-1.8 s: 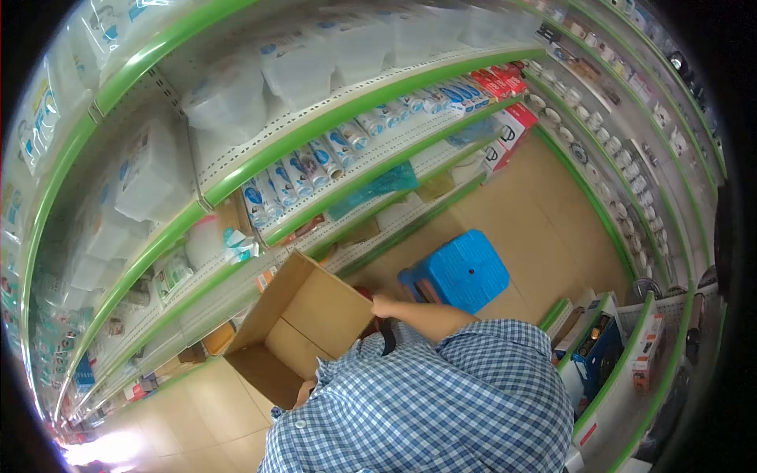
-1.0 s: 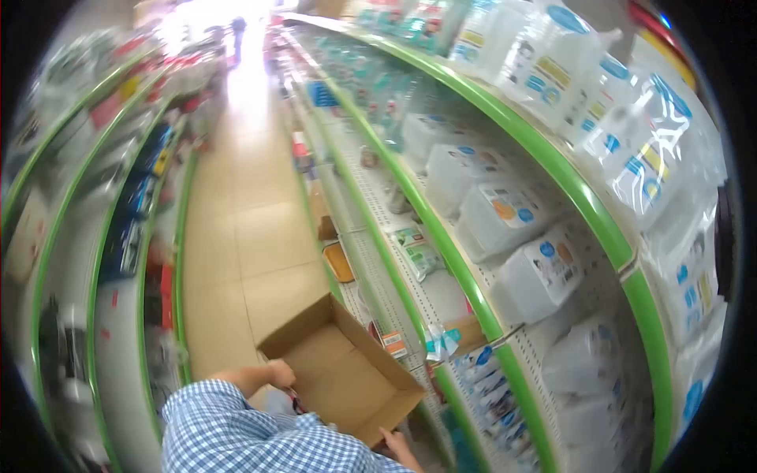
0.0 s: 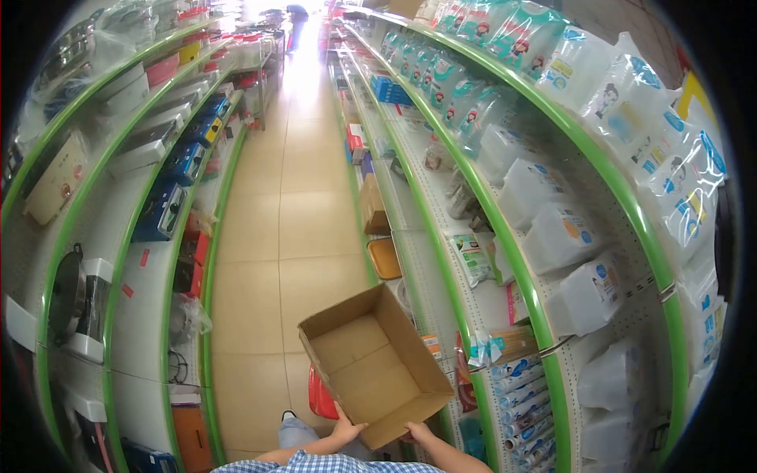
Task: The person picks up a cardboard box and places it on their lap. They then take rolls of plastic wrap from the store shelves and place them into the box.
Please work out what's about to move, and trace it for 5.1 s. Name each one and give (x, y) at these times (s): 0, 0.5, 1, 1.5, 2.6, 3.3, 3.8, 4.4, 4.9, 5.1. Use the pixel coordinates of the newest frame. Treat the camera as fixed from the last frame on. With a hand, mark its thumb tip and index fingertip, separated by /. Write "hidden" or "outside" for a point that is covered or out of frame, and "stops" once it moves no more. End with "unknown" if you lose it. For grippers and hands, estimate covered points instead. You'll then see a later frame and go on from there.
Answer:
open brown cardboard box: (375, 364) (375, 367) (375, 364) (370, 394) (390, 392) stops
white and blue plastic wrap roll: (518, 381) (518, 381) (518, 381) (518, 381) (518, 381) (520, 391) (475, 466) (381, 453) (375, 459) (374, 462)
white and blue plastic wrap roll: (517, 368) (517, 368) (517, 368) (517, 368) (517, 368) (517, 368) (517, 368) (525, 369) (521, 376) (530, 402)
left hand: (367, 423)/(330, 401) (360, 424)/(331, 402) (353, 415)/(330, 394) (337, 452)/(326, 425) (428, 430)/(437, 413) (503, 399)/(518, 388) outside/(441, 471) (378, 457)/(390, 442) (371, 463)/(386, 448) (375, 465)/(380, 452)
right hand: (403, 424)/(400, 425) (405, 426)/(402, 426) (403, 419)/(395, 425) (381, 457)/(374, 458) (495, 460)/(496, 458) outside (482, 459)/(482, 456) (499, 377)/(497, 367) (514, 388)/(525, 378) (519, 416)/(539, 410)

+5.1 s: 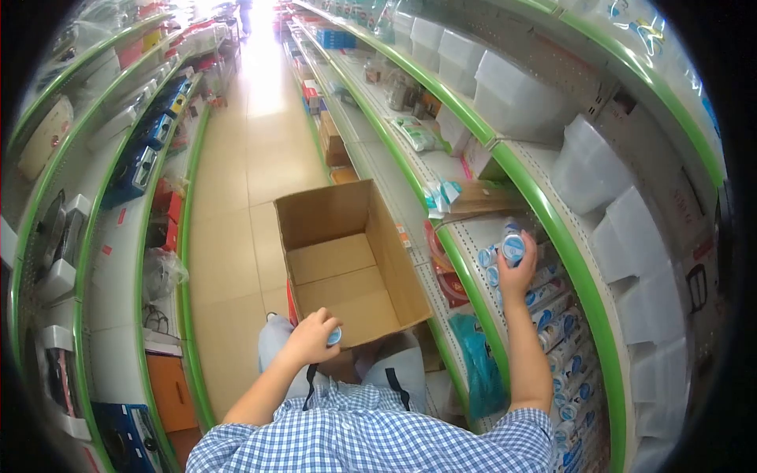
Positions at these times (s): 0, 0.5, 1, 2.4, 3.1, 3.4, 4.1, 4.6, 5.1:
white and blue plastic wrap roll: (332, 337) (334, 339) (328, 343) hidden hidden hidden (330, 319) (325, 325) (321, 323)
white and blue plastic wrap roll: (512, 241) (448, 296) (360, 328) (373, 325) (343, 306) (337, 307) (340, 312) (338, 311) (334, 302)
left hand: (336, 345)/(339, 325) (339, 351)/(344, 324) (341, 355)/(341, 319) (337, 355)/(349, 316) (325, 324)/(343, 283) (337, 318)/(342, 286) (344, 290)/(341, 285) (340, 320)/(333, 296) (338, 308)/(328, 287)
right hand: (502, 254)/(522, 234) (451, 343)/(494, 311) (356, 342)/(363, 313) (369, 336)/(379, 312) (341, 315)/(347, 287) (338, 319)/(342, 295) (391, 308)/(397, 292) (430, 315)/(440, 297) (410, 334)/(423, 307)

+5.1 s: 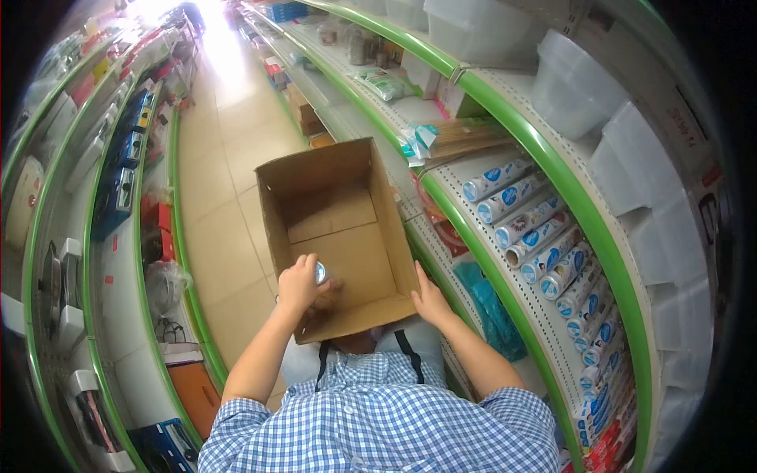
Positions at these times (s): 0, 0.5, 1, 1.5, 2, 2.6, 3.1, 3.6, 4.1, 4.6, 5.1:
open brown cardboard box: (337, 239) (335, 229) stops
white and blue plastic wrap roll: (322, 277) (321, 244) (320, 248) (332, 249) (331, 247) (327, 250) (323, 256) (335, 284) stops
white and blue plastic wrap roll: (496, 179) (496, 179) (496, 179) (487, 174) (482, 222) (357, 251) (353, 242) (354, 236) (330, 236) (325, 230) (325, 229)
left hand: (329, 281)/(314, 262) (325, 250)/(313, 229) (326, 254)/(314, 235) (335, 256)/(327, 237) (335, 254)/(327, 234) (332, 260)/(320, 237) (328, 266)/(316, 245) (338, 296)/(330, 273) (337, 264)/(326, 241) (338, 261)/(329, 227) unknown
right hand: (412, 294)/(420, 263) (407, 266)/(410, 248) (454, 199)/(453, 183) (483, 189)/(483, 161) (471, 281)/(515, 242) (358, 259)/(365, 229) (347, 249)/(353, 223) (350, 243)/(355, 220) (331, 248)/(332, 223) (370, 234)/(371, 210) (491, 204)/(478, 186)

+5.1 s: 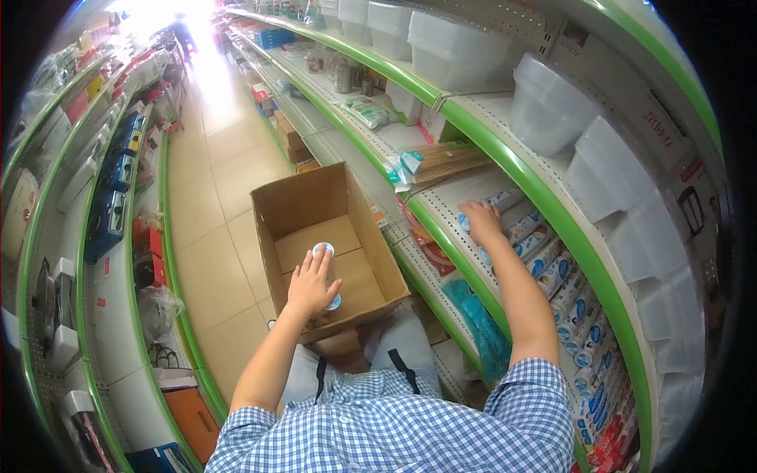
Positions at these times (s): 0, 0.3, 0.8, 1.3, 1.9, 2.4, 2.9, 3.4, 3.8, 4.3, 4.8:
white and blue plastic wrap roll: (318, 254) (318, 253) (319, 258) (319, 253) (328, 251) (327, 250) (323, 260) (327, 268) (327, 274) (325, 273) (332, 277)
white and blue plastic wrap roll: (492, 208) (483, 220) (367, 287) (341, 272) (346, 267) (349, 266) (346, 272) (351, 276) (348, 300) (395, 281) (489, 214)
right hand: (475, 223)/(461, 207) (483, 240)/(489, 214) (403, 298)/(428, 252) (341, 285)/(343, 257) (366, 284)/(365, 257) (497, 261)/(487, 239) (488, 264)/(486, 241) (435, 265)/(431, 241) (334, 313)/(330, 273) (399, 287)/(410, 266) (469, 229)/(480, 213)

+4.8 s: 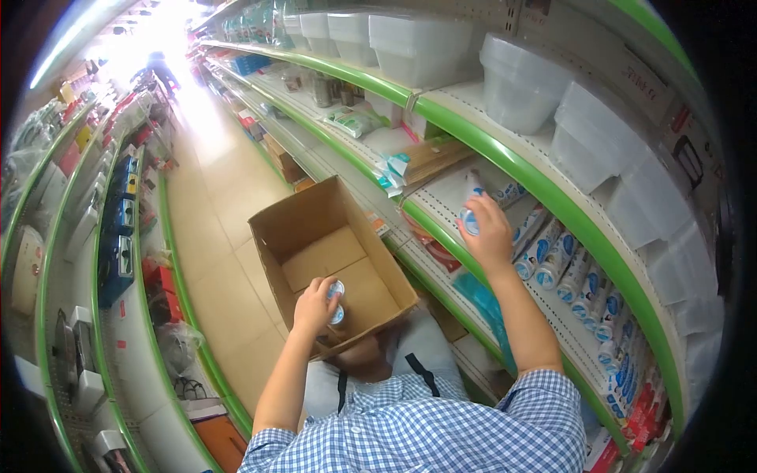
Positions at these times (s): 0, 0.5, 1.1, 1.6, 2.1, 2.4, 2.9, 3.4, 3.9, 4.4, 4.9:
white and blue plastic wrap roll: (336, 316) (336, 319) (339, 319) (339, 319) (334, 315) (333, 315) (337, 311) (336, 316) (341, 316) (340, 314) (454, 261)
white and blue plastic wrap roll: (336, 291) (335, 295) (340, 293) (354, 298) (363, 311) (379, 292) (479, 232) (482, 206) (485, 192) stops
white and blue plastic wrap roll: (473, 206) (455, 183) stops
white patterned plastic wrap roll: (506, 196) (506, 196) (508, 217) (516, 221) stops
right hand: (462, 222)/(469, 205) (440, 197)/(437, 181) (474, 235)/(483, 214) (361, 307)/(343, 272) (353, 297)/(350, 298) (378, 282)/(373, 279) (489, 316)/(500, 273) (454, 232)/(460, 212) (370, 300)/(368, 279) (331, 324)/(331, 298) (457, 306)/(475, 273)

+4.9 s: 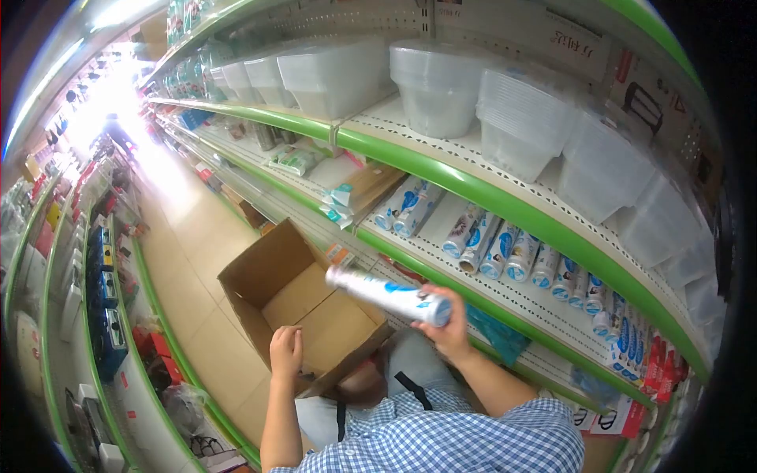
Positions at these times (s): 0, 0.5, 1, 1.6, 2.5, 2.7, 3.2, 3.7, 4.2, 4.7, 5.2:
white and blue plastic wrap roll: (303, 374) (303, 377) (306, 378) (311, 373) (408, 247) (453, 220) (433, 217) (427, 208) (423, 210) (426, 211) (430, 211)
white and blue plastic wrap roll: (389, 294) (446, 238) (452, 227) (437, 228) stops
left hand: (298, 332)/(299, 330) (299, 337)/(300, 336) (306, 339)/(306, 338) (303, 332)/(306, 325) (327, 382)/(315, 369) stops
right hand: (419, 327)/(431, 291) (468, 284)/(499, 249) (448, 245)/(448, 215) (339, 350)/(329, 328) (439, 288)/(462, 264) (470, 262)/(502, 243) (418, 244)/(421, 220) (419, 233)/(415, 213) (410, 226)/(424, 195) (416, 233)/(427, 201) (502, 293)/(511, 248)

